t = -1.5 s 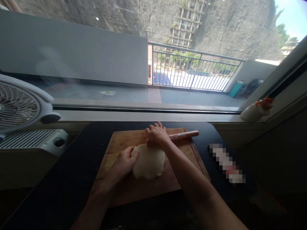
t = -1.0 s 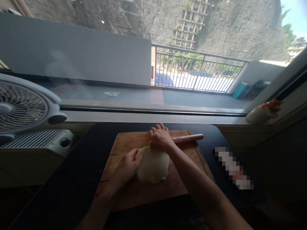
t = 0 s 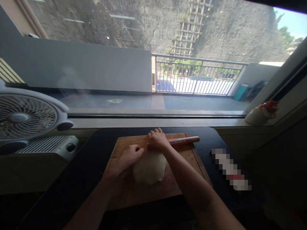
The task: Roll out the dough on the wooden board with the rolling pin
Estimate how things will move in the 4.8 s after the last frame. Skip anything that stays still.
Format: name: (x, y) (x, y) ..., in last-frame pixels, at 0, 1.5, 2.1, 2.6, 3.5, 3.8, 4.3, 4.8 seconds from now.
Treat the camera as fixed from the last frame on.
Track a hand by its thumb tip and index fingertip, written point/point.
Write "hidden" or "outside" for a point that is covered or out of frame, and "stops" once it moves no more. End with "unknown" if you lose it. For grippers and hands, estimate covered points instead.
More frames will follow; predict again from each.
flat round dough: (150, 167) (148, 175) (149, 164) (146, 166) (145, 167) (148, 168) (148, 169) (150, 166)
wooden rolling pin: (174, 142) (175, 150) (182, 163) (180, 160) (179, 159) (178, 155) (177, 155) (177, 151)
left hand: (145, 149)/(144, 154) (141, 160)/(143, 159) (142, 158)/(142, 157) (143, 159)/(145, 157) (143, 160)/(145, 158) (142, 159)/(146, 154) (142, 158)/(147, 153) (146, 149)/(146, 152)
right hand: (149, 134)/(151, 134) (149, 151)/(151, 143) (156, 149)/(157, 152) (147, 148)/(148, 140) (147, 149)/(148, 141) (147, 146)/(148, 139) (146, 148)/(147, 141) (151, 140)/(151, 142)

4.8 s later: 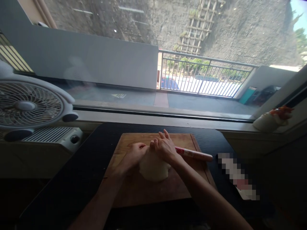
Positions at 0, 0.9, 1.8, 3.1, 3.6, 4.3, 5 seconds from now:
flat round dough: (154, 166) (150, 171) (152, 162) (152, 166) (152, 167) (149, 169) (151, 165)
wooden rolling pin: (182, 152) (183, 165) (185, 152) (175, 147) (175, 148) (176, 154) (187, 159)
left hand: (151, 148)/(150, 151) (147, 160)/(149, 158) (145, 157)/(143, 152) (143, 165)/(147, 157) (144, 165)/(147, 157) (144, 165)/(146, 157) (150, 148)/(147, 154)
right hand: (156, 139)/(156, 141) (155, 156)/(155, 145) (163, 140)/(164, 146) (146, 136)/(150, 136) (147, 138)/(150, 134) (146, 146)/(149, 140) (163, 154)/(160, 149)

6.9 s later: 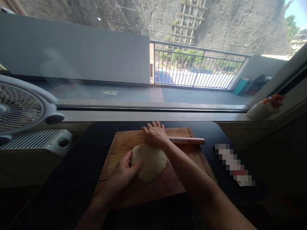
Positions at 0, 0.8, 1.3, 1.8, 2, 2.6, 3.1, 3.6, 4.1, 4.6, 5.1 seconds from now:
flat round dough: (149, 162) (150, 168) (148, 163) (147, 162) (146, 166) (147, 164) (147, 163) (147, 163) (148, 164) (151, 165) (149, 173)
wooden rolling pin: (175, 141) (171, 143) (181, 154) (183, 149) (175, 150) (173, 147) (172, 145) (175, 148) (181, 154) (190, 163) (175, 157)
left hand: (145, 162)/(142, 150) (146, 162)/(144, 154) (141, 162)/(136, 153) (139, 162)/(136, 153) (141, 165)/(138, 152) (141, 165)/(138, 152) (141, 165)/(137, 152) (142, 165)/(139, 152) (139, 152)/(139, 151) (143, 161)/(140, 158) (145, 165)/(143, 159)
right hand: (143, 132)/(147, 130) (137, 141)/(140, 136) (148, 135)/(148, 133) (152, 136)/(155, 140) (144, 144)/(147, 147) (142, 136)/(142, 131) (141, 132)/(144, 130) (143, 131)/(147, 126) (148, 135)/(153, 132) (159, 146)/(160, 147) (144, 149)/(145, 143)

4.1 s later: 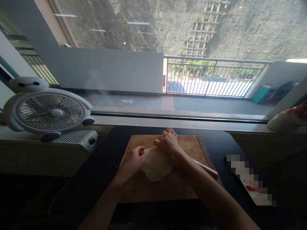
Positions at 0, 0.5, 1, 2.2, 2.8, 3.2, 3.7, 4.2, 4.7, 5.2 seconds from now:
flat round dough: (157, 164) (160, 166) (158, 173) (159, 171) (159, 166) (158, 168) (157, 169) (155, 171) (156, 169) (158, 164)
wooden rolling pin: (188, 160) (196, 168) (182, 160) (181, 162) (187, 159) (182, 155) (182, 157) (182, 158) stops
left hand: (149, 153)/(150, 152) (153, 161)/(151, 159) (155, 165)/(153, 159) (155, 165)/(153, 161) (150, 163)/(149, 160) (150, 163)/(150, 159) (152, 163)/(153, 158) (151, 162)/(153, 157) (152, 162)/(153, 157) (152, 151)/(151, 151)
right hand: (159, 139)/(163, 136) (167, 148)/(168, 150) (155, 150)/(155, 145) (156, 143)/(157, 142) (164, 152)/(167, 156) (155, 144)/(156, 145) (153, 146)/(155, 144) (151, 150)/(155, 146) (154, 147)/(156, 144) (164, 147)/(163, 141)

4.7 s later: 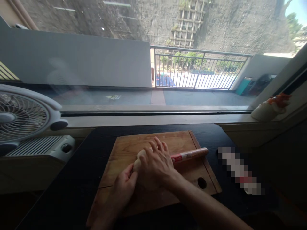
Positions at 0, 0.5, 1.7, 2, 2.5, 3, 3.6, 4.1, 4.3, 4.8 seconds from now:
flat round dough: (146, 174) (148, 169) (148, 173) (149, 174) (150, 172) (150, 171) (150, 163) (144, 164) (152, 166) (151, 165)
wooden rolling pin: (175, 158) (177, 156) (171, 145) (172, 148) (170, 144) (170, 142) (185, 164) (179, 165) (178, 152) (177, 150)
left hand: (141, 168)/(142, 160) (140, 155)/(140, 154) (141, 170)/(142, 164) (143, 170)/(142, 164) (143, 170)/(142, 165) (141, 167)/(141, 163) (143, 170)/(137, 162) (146, 170)/(134, 157) stops
right hand: (142, 150)/(145, 146) (154, 148)/(154, 141) (148, 136)/(150, 136) (147, 141)/(148, 141) (147, 135)/(149, 135) (150, 133)/(150, 133) (163, 157)/(161, 157) (151, 150)/(151, 147) (154, 138)/(155, 138) (153, 137)/(155, 137)

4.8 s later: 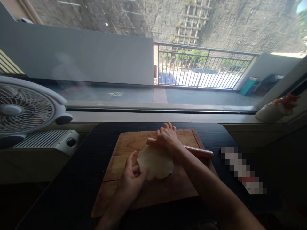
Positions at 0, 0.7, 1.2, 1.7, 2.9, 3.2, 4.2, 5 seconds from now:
flat round dough: (155, 162) (151, 167) (151, 170) (149, 172) (150, 172) (151, 168) (155, 158) (151, 161)
wooden rolling pin: (181, 148) (184, 158) (175, 152) (175, 156) (176, 156) (179, 153) (190, 160) (185, 158)
left hand: (151, 168)/(136, 152) (142, 166)/(141, 153) (139, 160)/(138, 154) (139, 160)/(138, 153) (139, 160)/(134, 153) (139, 160)/(134, 152) (152, 162)/(147, 159) (151, 160)/(146, 149)
right hand: (157, 134)/(159, 135) (157, 148)/(157, 151) (143, 142)/(146, 141) (145, 140)/(146, 140) (145, 143)/(147, 139) (151, 135)/(154, 134) (163, 141)/(164, 144) (153, 139)/(155, 135)

